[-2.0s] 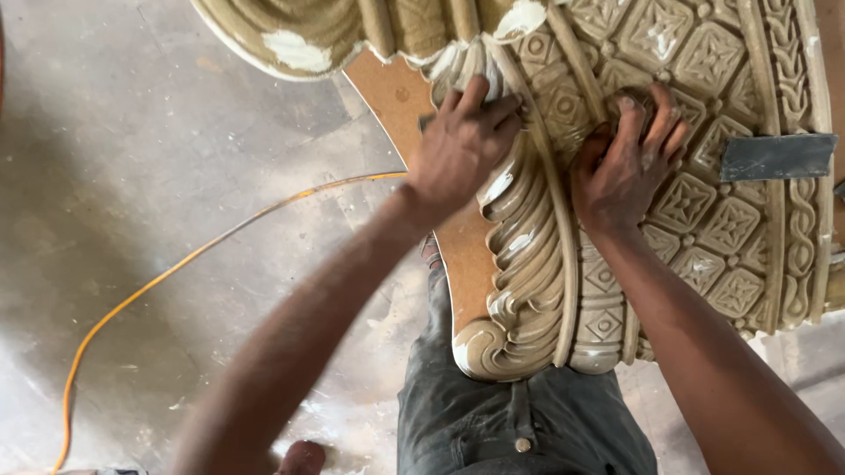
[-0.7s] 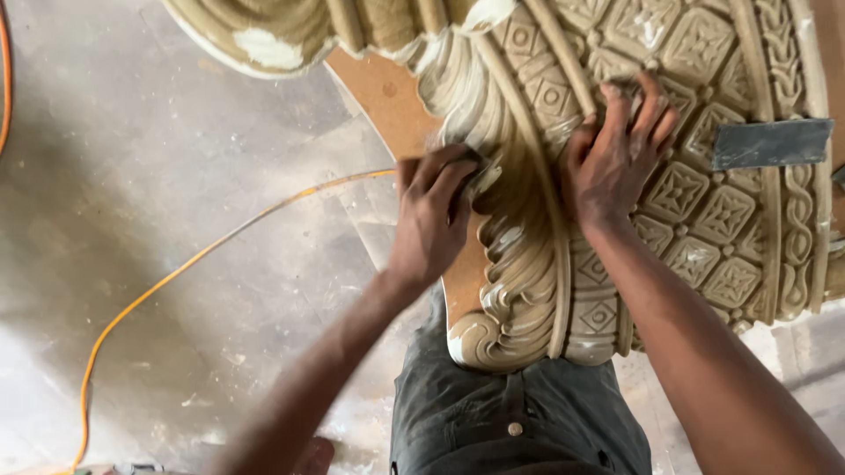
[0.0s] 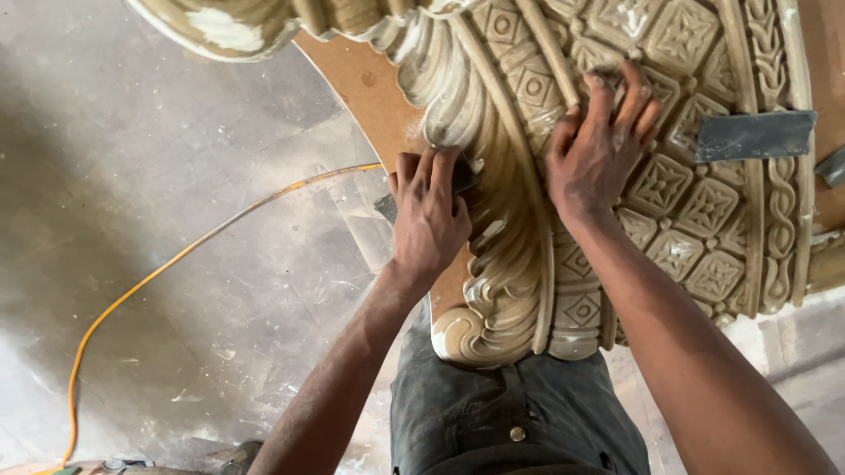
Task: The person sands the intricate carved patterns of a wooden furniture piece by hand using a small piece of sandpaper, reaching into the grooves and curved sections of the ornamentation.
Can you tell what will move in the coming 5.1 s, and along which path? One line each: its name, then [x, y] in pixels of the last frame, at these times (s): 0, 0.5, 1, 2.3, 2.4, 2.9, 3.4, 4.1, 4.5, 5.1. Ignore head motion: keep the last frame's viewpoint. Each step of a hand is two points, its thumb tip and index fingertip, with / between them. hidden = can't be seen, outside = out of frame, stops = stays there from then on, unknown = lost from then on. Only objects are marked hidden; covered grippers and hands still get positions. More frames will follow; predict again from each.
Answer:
small folded gray sandpaper: [457, 175] [456, 174] [415, 206] hidden hidden [438, 135] [439, 138] [484, 270] [504, 185] [495, 143]
left hand: [451, 204]/[456, 144] [466, 179]/[458, 154] [472, 160]/[478, 146] [476, 143]/[477, 116] [459, 152]/[463, 137] [446, 176]/[455, 156] [444, 166]/[447, 154] [455, 249]/[461, 229] [439, 238]/[431, 210] [450, 235]/[436, 203]
right hand: [587, 111]/[587, 88] [587, 111]/[586, 86] [581, 118]/[587, 85] [595, 91]/[591, 68] [592, 98]/[591, 79] [591, 110]/[593, 86] [585, 114]/[583, 92] [503, 230]/[481, 202] [491, 203]/[477, 168] [510, 170]/[491, 133]

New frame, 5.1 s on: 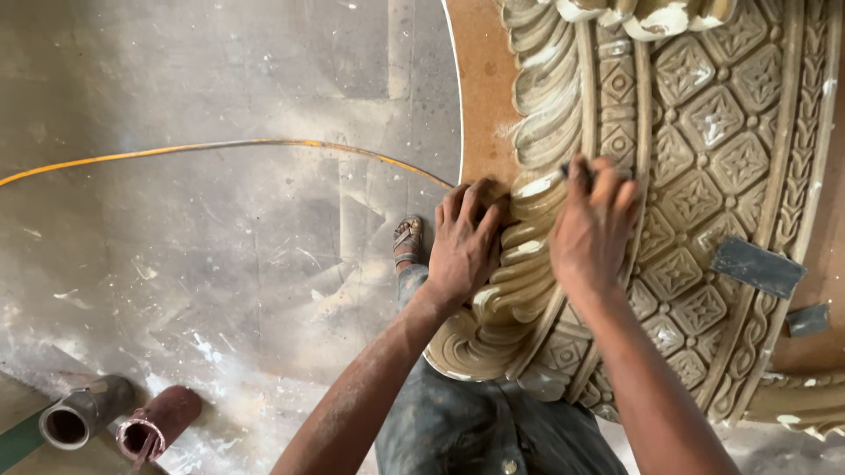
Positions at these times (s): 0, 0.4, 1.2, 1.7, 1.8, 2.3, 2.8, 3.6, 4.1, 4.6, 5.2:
small folded gray sandpaper: [570, 172] [560, 169] [537, 189] [555, 182] [566, 181] [579, 181] [577, 169] [580, 165] [540, 180] [513, 185] [524, 181]
left hand: [500, 230]/[506, 195] [500, 233]/[506, 193] [499, 235]/[504, 193] [493, 220]/[484, 187] [490, 214]/[478, 182] [494, 217]/[480, 177] [494, 217]/[478, 179] [494, 213]/[478, 175] [500, 215]/[483, 176] [495, 211]/[478, 174] [486, 207]/[463, 168]
right hand: [571, 200]/[572, 161] [552, 191]/[563, 178] [575, 204]/[549, 177] [583, 190]/[543, 188] [585, 188]/[545, 188] [612, 190]/[577, 181] [588, 184]/[546, 187] [584, 189]/[557, 190] [559, 204]/[535, 196] [568, 204]/[530, 208] [565, 198]/[529, 199]

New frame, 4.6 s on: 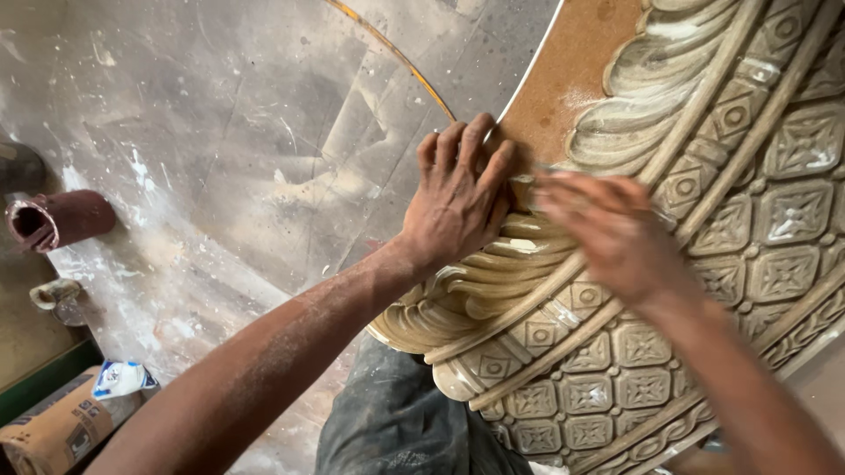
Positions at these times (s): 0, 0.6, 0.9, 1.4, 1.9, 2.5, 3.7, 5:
small folded gray sandpaper: [544, 173] [558, 175] [609, 177] [528, 184] [599, 182] [551, 272] [573, 264] [536, 208]
left hand: [508, 191]/[514, 140] [502, 183]/[503, 122] [498, 182]/[498, 119] [500, 180]/[506, 121] [496, 174]/[506, 124] [500, 189]/[528, 146] [654, 148]/[686, 148] [601, 155]/[638, 172]
right hand: [590, 225]/[548, 208] [591, 217]/[553, 198] [597, 223]/[568, 200] [565, 217]/[528, 195] [620, 229]/[586, 203] [554, 294]/[578, 262] [553, 275]/[579, 261] [553, 202]/[525, 187]

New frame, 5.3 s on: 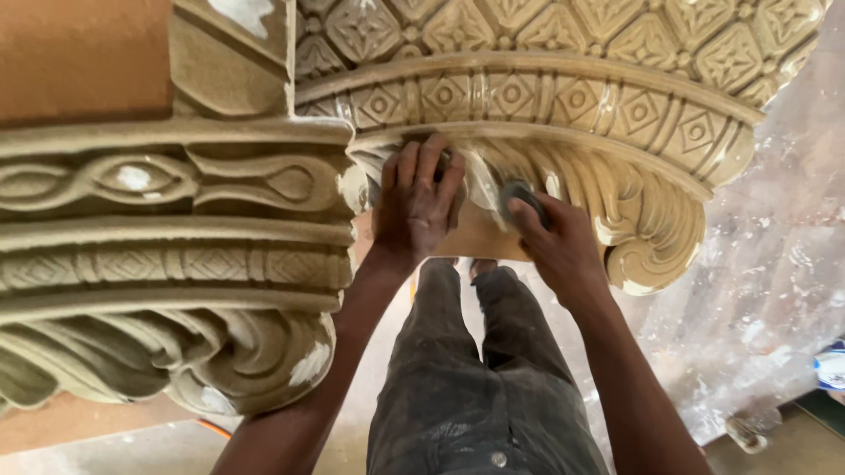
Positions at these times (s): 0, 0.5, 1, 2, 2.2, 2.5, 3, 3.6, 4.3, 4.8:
small folded gray sandpaper: [520, 201] [515, 195] [508, 182] [502, 167] [517, 203] [513, 190] [518, 224] [480, 140] [463, 151] [510, 178]
left hand: [458, 188]/[459, 153] [456, 188]/[456, 151] [452, 199]/[456, 152] [453, 183]/[452, 146] [453, 190]/[452, 147] [450, 187]/[451, 149] [455, 188]/[453, 149] [454, 194]/[448, 145] [456, 171]/[447, 141] [432, 169]/[437, 141]
right hand: [516, 203]/[521, 228] [502, 200]/[522, 214] [505, 195]/[514, 198] [500, 174]/[507, 172] [505, 194]/[510, 194] [507, 200]/[514, 202] [518, 213]/[513, 218] [481, 159]/[485, 147] [465, 163]/[463, 142] [525, 195]/[500, 168]

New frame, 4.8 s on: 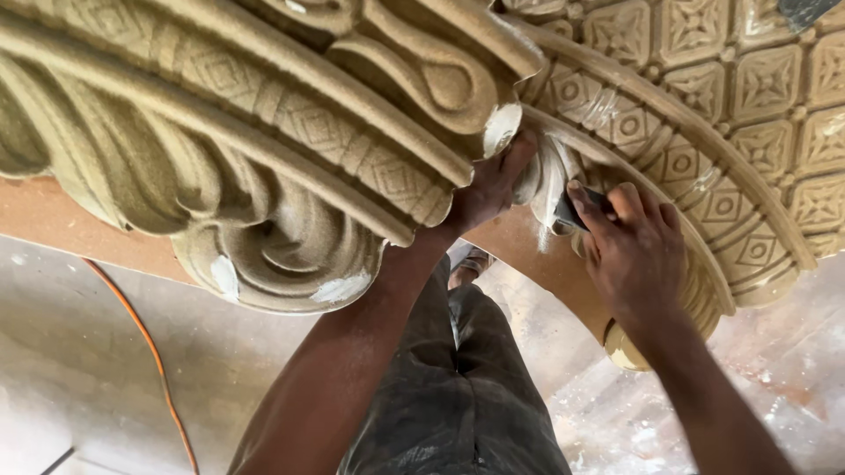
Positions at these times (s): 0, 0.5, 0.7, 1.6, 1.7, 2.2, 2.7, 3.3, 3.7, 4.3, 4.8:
small folded gray sandpaper: [581, 208] [579, 200] [592, 207] [598, 197] [588, 213] [598, 188] [599, 180] [589, 226] [569, 247] [612, 195] [581, 216]
left hand: [498, 161]/[519, 137] [515, 165]/[532, 127] [518, 170]/[538, 134] [529, 176]/[528, 139] [529, 178]/[526, 142] [528, 177]/[520, 146] [531, 159]/[523, 144] [521, 160]/[545, 126] [525, 155]/[538, 124] [517, 162]/[544, 125] [508, 166]/[538, 124]
right hand: [585, 232]/[578, 195] [614, 230]/[578, 187] [627, 217]/[590, 186] [649, 194]/[580, 196] [641, 214]/[574, 210] [652, 195]/[591, 183] [627, 207]/[589, 184] [609, 235]/[580, 206] [599, 256]/[562, 228] [618, 227]/[593, 197] [589, 251]/[572, 211]

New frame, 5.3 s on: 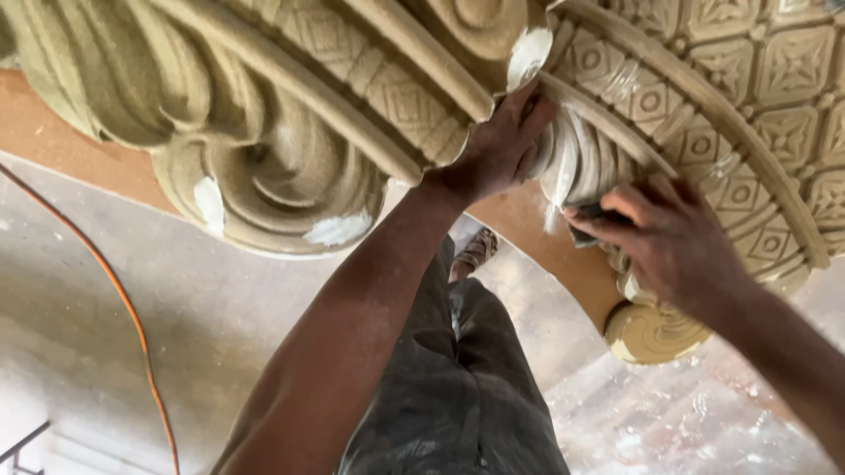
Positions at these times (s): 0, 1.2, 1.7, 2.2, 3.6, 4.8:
small folded gray sandpaper: [589, 224] [585, 165] [598, 168] [594, 139] [592, 142] [597, 224]
left hand: [532, 132]/[556, 93] [544, 108]/[556, 107] [547, 120]/[553, 121] [520, 145]/[548, 101] [524, 128]/[567, 118] [519, 154]/[544, 111]
right hand: [620, 228]/[575, 211] [596, 203]/[582, 142] [600, 183]/[595, 139] [599, 176]/[602, 135] [595, 195]/[609, 136] [599, 240]/[611, 193]

